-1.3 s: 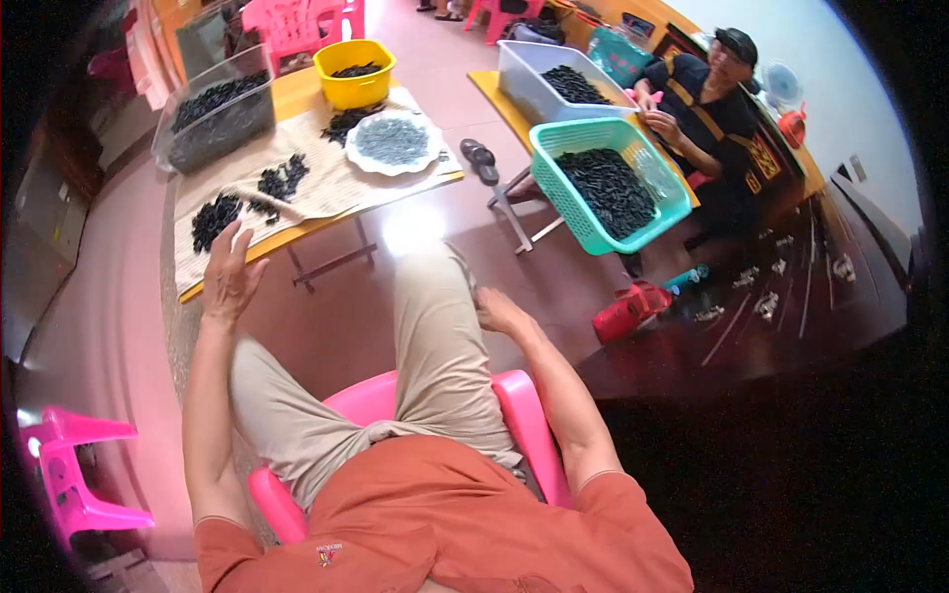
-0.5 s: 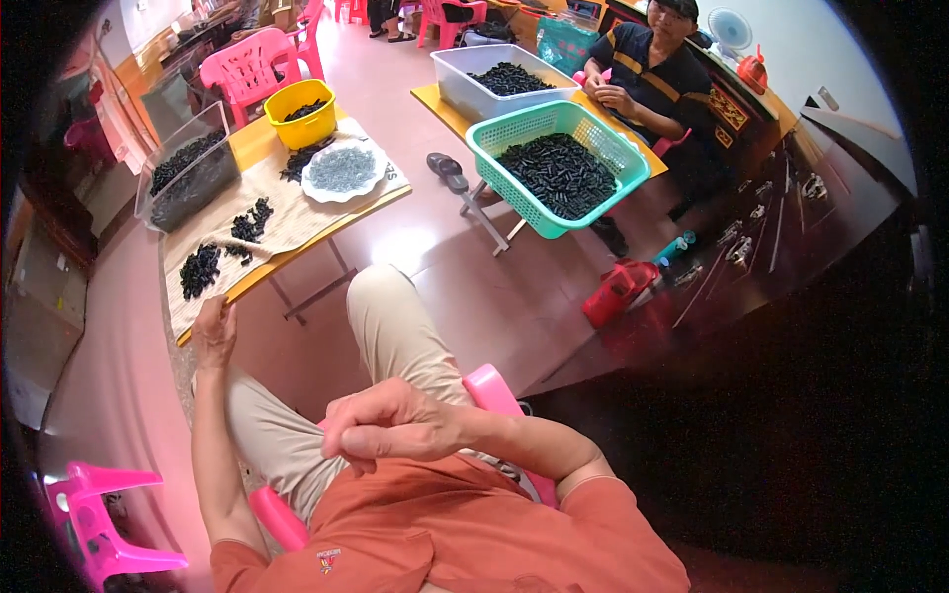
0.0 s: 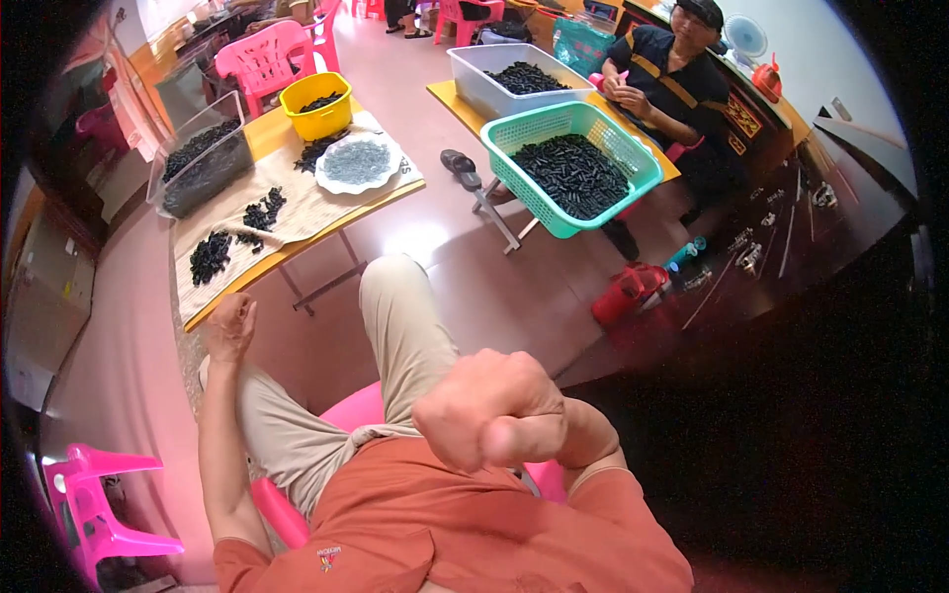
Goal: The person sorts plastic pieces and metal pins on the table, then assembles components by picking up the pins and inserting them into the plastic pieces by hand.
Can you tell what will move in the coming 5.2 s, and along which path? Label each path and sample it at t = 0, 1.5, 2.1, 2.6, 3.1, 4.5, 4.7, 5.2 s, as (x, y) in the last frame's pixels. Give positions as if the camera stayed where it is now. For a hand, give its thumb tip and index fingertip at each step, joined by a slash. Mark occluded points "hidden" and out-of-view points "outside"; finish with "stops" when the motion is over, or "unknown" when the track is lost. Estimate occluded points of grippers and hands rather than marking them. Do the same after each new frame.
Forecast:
left hand: (250, 305)/(245, 301) (312, 324)/(310, 323) (270, 250)/(281, 251) (269, 254)/(273, 254) (269, 260)/(273, 263) (277, 267)/(282, 269) stops
right hand: (509, 448)/(497, 465) (351, 378)/(363, 374) (353, 376)/(367, 375) (351, 377)/(364, 376) (337, 352)/(352, 350) (309, 319)/(321, 314) (308, 315)/(320, 309) (304, 312)/(313, 305)

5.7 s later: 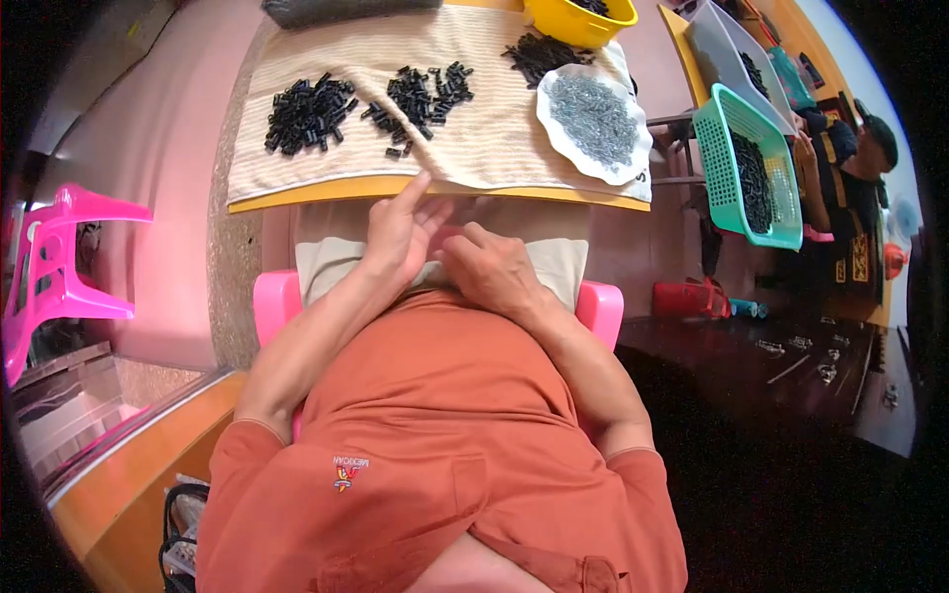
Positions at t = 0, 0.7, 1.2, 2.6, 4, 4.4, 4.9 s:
yellow folding table: (442, 82) (424, 79) (421, 76) (400, 75) stops
left hand: (423, 176)/(425, 175) (409, 174)/(413, 174) (373, 165)/(386, 168) (362, 168)/(382, 169) stops
right hand: (446, 258)/(455, 253) (452, 241)/(460, 237) (403, 166)/(406, 157) (405, 133)/(404, 121) (402, 115)/(395, 102) stops

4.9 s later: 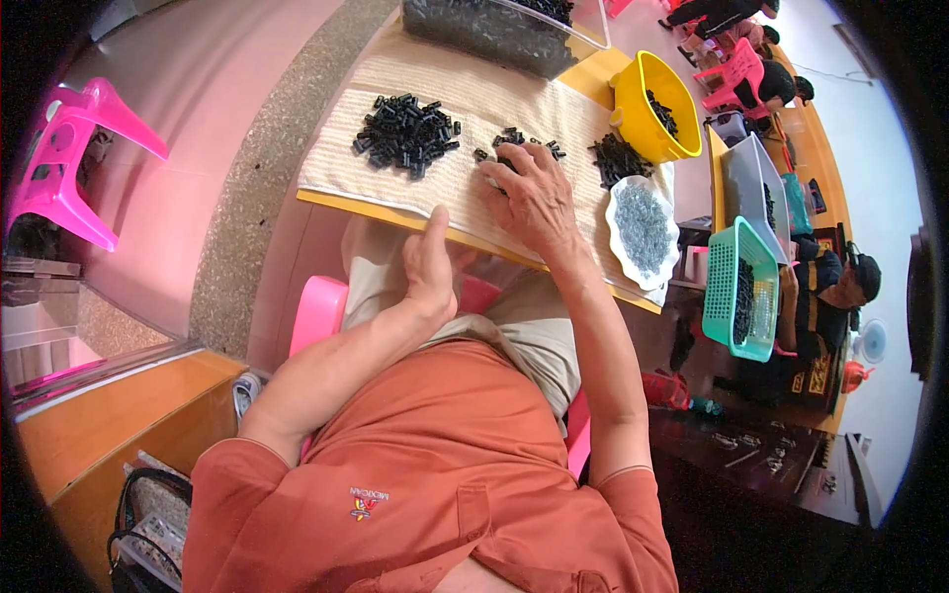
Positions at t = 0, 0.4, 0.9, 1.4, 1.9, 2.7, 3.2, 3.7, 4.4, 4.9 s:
thin metal pin tool: hidden (512, 169) (516, 170) (520, 172) hidden hidden (513, 251) (524, 225) (535, 195) (518, 184)
left hand: (439, 207)/(447, 217) (441, 208)/(448, 217) (440, 209)/(450, 218) (457, 231)/(461, 247) (444, 212)/(460, 218) (462, 221)/(470, 225) (452, 220)/(470, 228) (465, 231)/(477, 235) stops
right hand: (500, 180)/(496, 163) (509, 168)/(506, 152) (499, 172)/(485, 154) (513, 174)/(511, 161) (485, 178)/(485, 158) (474, 133)/(479, 127) (491, 248)/(493, 230) (531, 204)/(536, 186) (526, 198)/(528, 186) (511, 187)/(517, 182)

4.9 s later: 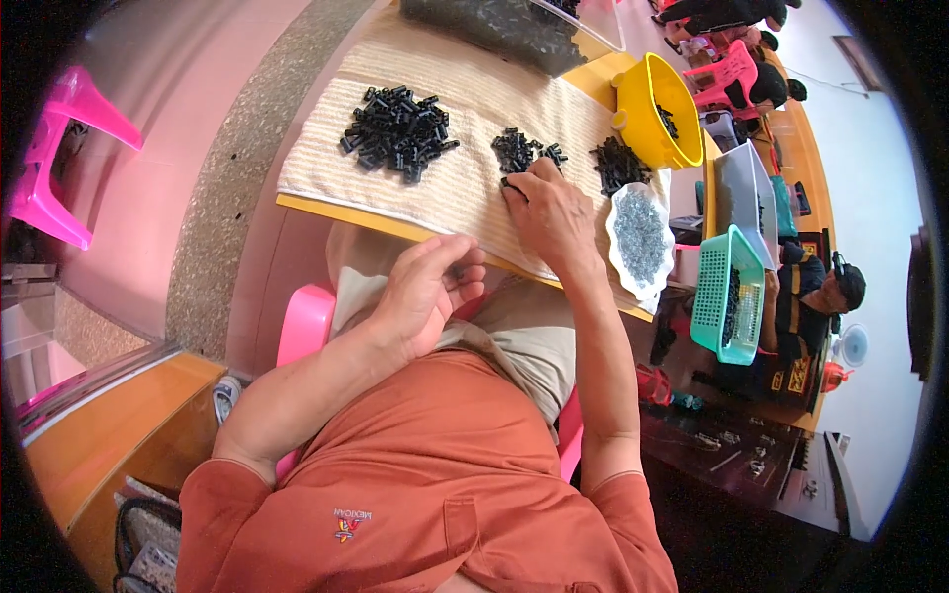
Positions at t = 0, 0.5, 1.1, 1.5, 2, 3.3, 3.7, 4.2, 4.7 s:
right hand: (510, 192)/(514, 185) (519, 193)/(518, 191) (530, 191)/(534, 185) (510, 177)/(514, 171) (512, 178)/(515, 176) (534, 163)/(535, 153) (526, 152)/(527, 137) (527, 146)/(525, 141) (521, 145)/(528, 145)

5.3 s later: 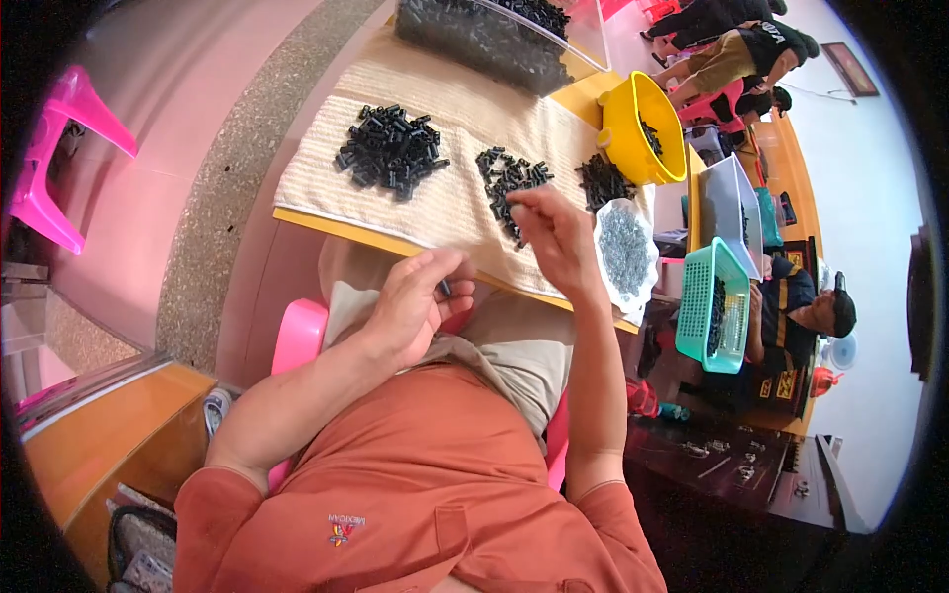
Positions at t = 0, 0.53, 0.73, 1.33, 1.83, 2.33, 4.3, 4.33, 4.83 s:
left hand: (451, 255)/(461, 257) (460, 262)/(474, 273) stops
right hand: (517, 214)/(514, 204) (505, 286)/(514, 271) (531, 265)/(538, 251) (509, 275)/(517, 255) (529, 234)/(532, 219) (528, 217)/(529, 208) (532, 205)/(530, 194) (531, 206)/(529, 195) (523, 214)/(522, 204)

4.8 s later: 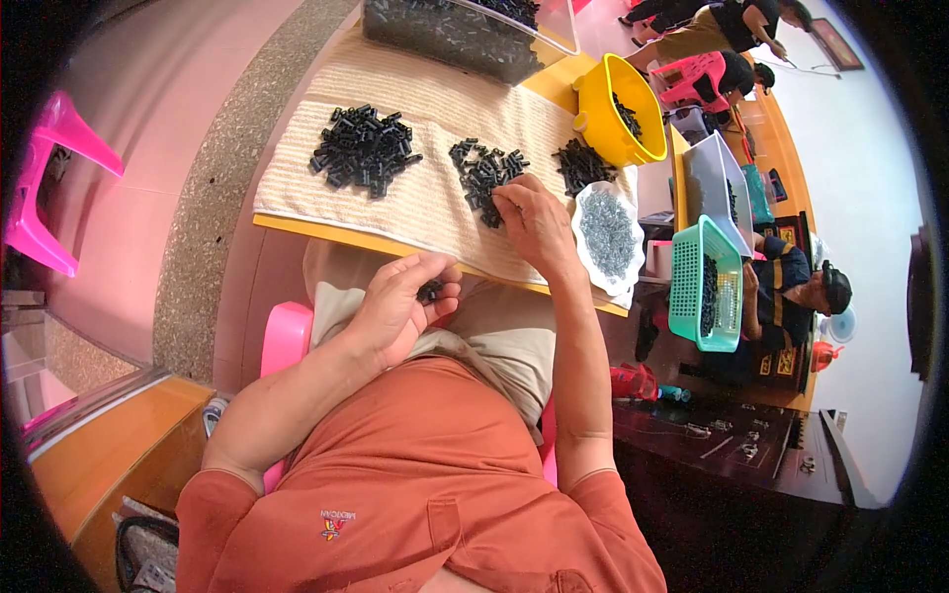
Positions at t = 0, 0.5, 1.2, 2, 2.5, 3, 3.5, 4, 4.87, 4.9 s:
beige striped towel: (445, 156) (445, 156) (445, 156) (445, 156) (445, 156) (461, 169) (464, 170) (468, 171) (485, 175) (485, 175)
left hand: (437, 259)/(449, 262) (437, 259)/(449, 262) (436, 259)/(448, 262) (427, 248)/(443, 254) (365, 127)/(353, 171) (391, 62)/(357, 86) (398, 75)/(375, 86) (399, 72)/(388, 88) (501, 229)/(491, 219) (503, 228)/(492, 217)
right hand: (500, 202)/(500, 193) (492, 210)/(496, 199) (490, 195)/(495, 181) (457, 276)/(455, 254) (494, 285)/(498, 271) (497, 285)/(500, 274) (493, 289)/(492, 280) (492, 290)/(492, 282) (500, 285)/(502, 279) (499, 286)/(501, 279)

